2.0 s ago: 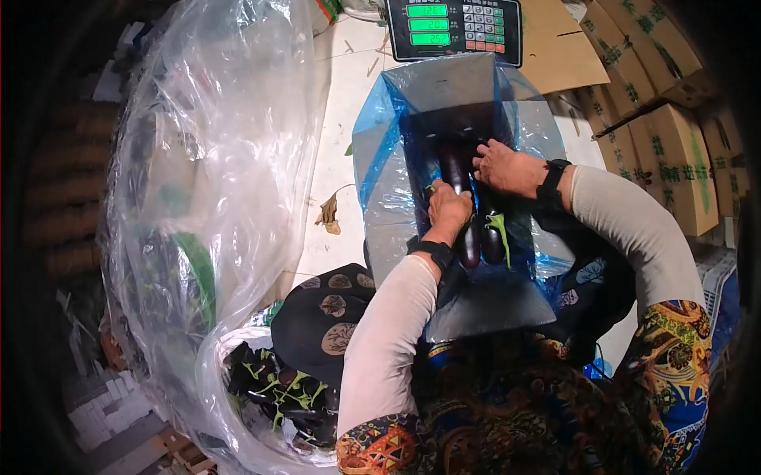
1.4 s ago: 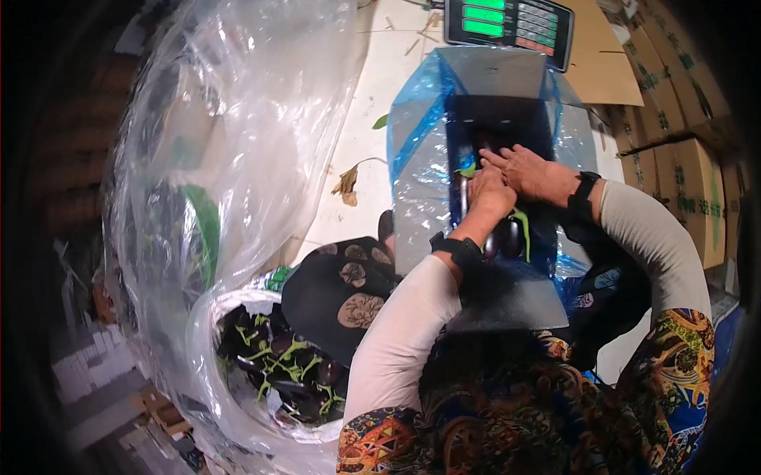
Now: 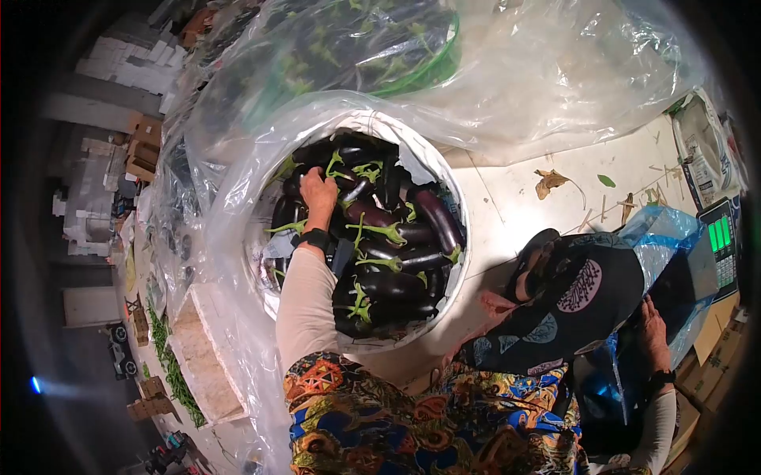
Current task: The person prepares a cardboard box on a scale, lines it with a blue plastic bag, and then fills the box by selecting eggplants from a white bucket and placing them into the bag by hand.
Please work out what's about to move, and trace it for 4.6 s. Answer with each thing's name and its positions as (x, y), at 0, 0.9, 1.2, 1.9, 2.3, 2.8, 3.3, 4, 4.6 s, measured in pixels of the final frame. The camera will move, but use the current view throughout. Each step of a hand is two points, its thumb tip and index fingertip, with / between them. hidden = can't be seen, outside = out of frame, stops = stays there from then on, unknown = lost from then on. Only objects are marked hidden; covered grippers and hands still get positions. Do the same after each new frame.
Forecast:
glossy black eggplant: (353, 192) (373, 182) (354, 197) (322, 248) stops
plump black eggplant: hidden hidden (388, 182) (388, 182) (394, 183) (431, 271) (443, 259) stops
plump purple eggplant with a long stem: hidden hidden hidden hidden hidden hidden (393, 179) (397, 205) (481, 232)
left hand: (327, 177)/(320, 170) (385, 179)/(372, 174) (338, 214)/(342, 220) (399, 257)/(396, 227) (410, 179)/(392, 162) (422, 286)/(428, 247) (404, 166)/(402, 168) (373, 196)/(390, 186) (480, 253)/(459, 181)

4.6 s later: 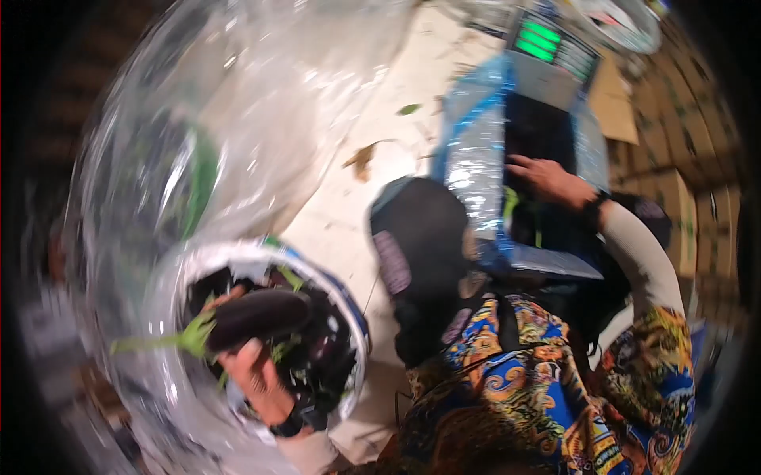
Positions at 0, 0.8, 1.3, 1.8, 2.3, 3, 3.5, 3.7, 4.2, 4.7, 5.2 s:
plump purple eggplant with a long stem: (256, 318) (595, 147) (550, 193) (543, 216) hidden hidden hidden hidden hidden hidden hidden
long black eggplant: hidden hidden hidden hidden hidden hidden hidden (246, 401) (233, 385) (222, 371) (208, 387)
left hand: (257, 339)/(219, 297) (579, 167)/(576, 122) (555, 185)/(533, 152) (549, 215)/(528, 171) (486, 307)/(482, 256) (254, 364)/(248, 363) (248, 390)/(240, 391) (239, 373)/(227, 369) (225, 367)/(209, 374) (228, 371)/(211, 373) (217, 387)/(198, 388)
right hand: (538, 188)/(511, 166) (526, 186)/(510, 170) (573, 170)/(565, 160) (566, 175)/(561, 164) (554, 194)/(545, 183) (556, 172)/(551, 160) (561, 173)/(557, 159) (560, 174)/(556, 160) (565, 174)/(560, 160) (577, 170)/(575, 156) (560, 179)/(553, 162)

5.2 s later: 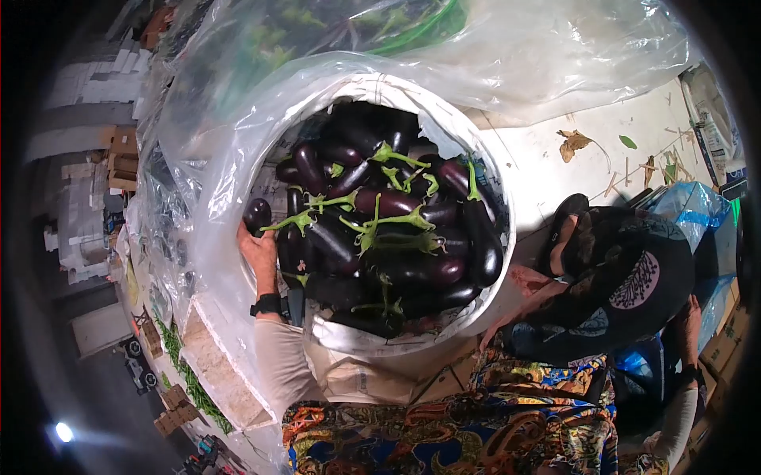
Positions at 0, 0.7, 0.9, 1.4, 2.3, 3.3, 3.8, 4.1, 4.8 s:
long black eggplant: (258, 221) (641, 114) hidden (731, 286) (692, 270) (681, 267) stops
left hand: (270, 228)/(245, 216) (643, 94)/(639, 78) unknown
right hand: (679, 309)/(684, 292) (682, 304)/(683, 288) (687, 300)/(688, 281) (672, 275)/(669, 261) (670, 287)/(668, 284) (696, 299)/(699, 281) (686, 304)/(685, 282) (684, 301)/(682, 286) (681, 313)/(680, 300)

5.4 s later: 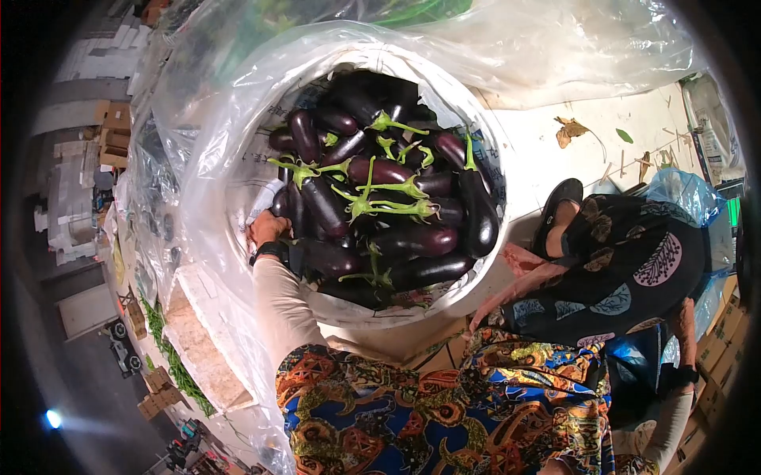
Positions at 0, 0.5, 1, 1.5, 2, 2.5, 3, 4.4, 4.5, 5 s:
large purple eggplant with a curved stem: (282, 211) (282, 215) (256, 172) (618, 9) (735, 272) (691, 286) (664, 286) (666, 292) (667, 292) (681, 311)
left hand: (279, 225)/(269, 217) (292, 234)/(266, 207) (266, 192)/(219, 147) unknown
right hand: (674, 309)/(675, 301) (676, 290)/(673, 279) (687, 292)/(688, 275) (709, 296)/(703, 282) unknown

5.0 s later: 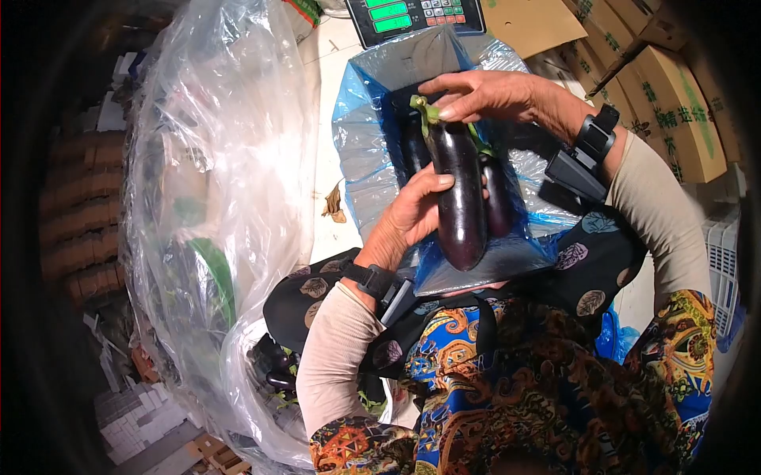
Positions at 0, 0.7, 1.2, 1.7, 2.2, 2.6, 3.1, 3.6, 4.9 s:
left hand: (452, 178)/(470, 159) (470, 225)/(444, 188) (464, 229)/(441, 198) (402, 188)/(395, 143) (418, 209)/(409, 153) (448, 229)/(453, 162) (482, 256)/(494, 190) (478, 242)/(487, 179) (300, 419)/(302, 420)
right hand: (443, 118)/(424, 92) (435, 154)/(455, 130) (443, 163)/(459, 140) (443, 160)/(457, 135) (444, 172)/(453, 139) (447, 175)/(450, 132) (445, 166)/(454, 137) (476, 140)/(474, 121) (472, 164)/(465, 136)

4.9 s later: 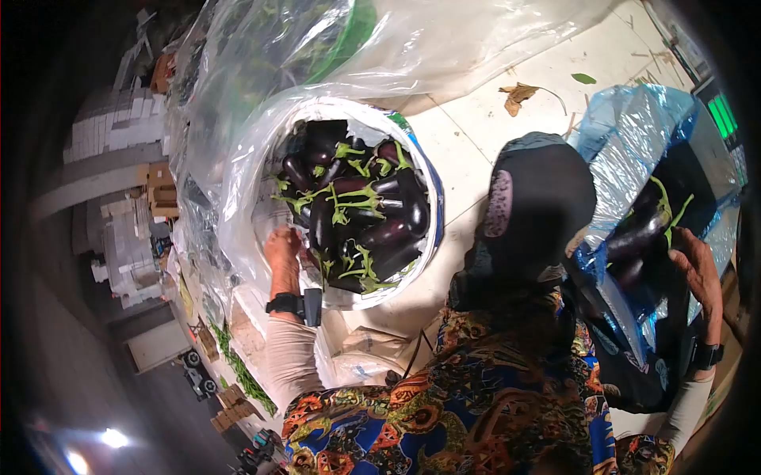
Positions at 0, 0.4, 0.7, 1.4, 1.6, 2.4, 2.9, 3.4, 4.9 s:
glossy black eggplant: (321, 226) (318, 223) (289, 222) (306, 224) (306, 224) (306, 224) (306, 224) (306, 224) hidden
slender purple eggplant: hidden hidden hidden (309, 253) (308, 257) (320, 238) (305, 243) (305, 243) (372, 84)
left hand: (289, 228)/(291, 231) (331, 238)/(311, 237) (293, 240)/(297, 246) (324, 246)/(305, 243) (358, 224)/(336, 212) (294, 231)/(283, 235) (373, 221)/(365, 203) (305, 221)/(291, 208) (335, 176)/(352, 178)
right hand: (674, 253)/(681, 230) (673, 245)/(677, 225) (677, 242)/(679, 223) (675, 239)/(678, 221) (672, 239)/(674, 221) (672, 239)/(673, 221) (675, 236)/(680, 218) (673, 238)/(679, 216) (678, 233)/(682, 218)

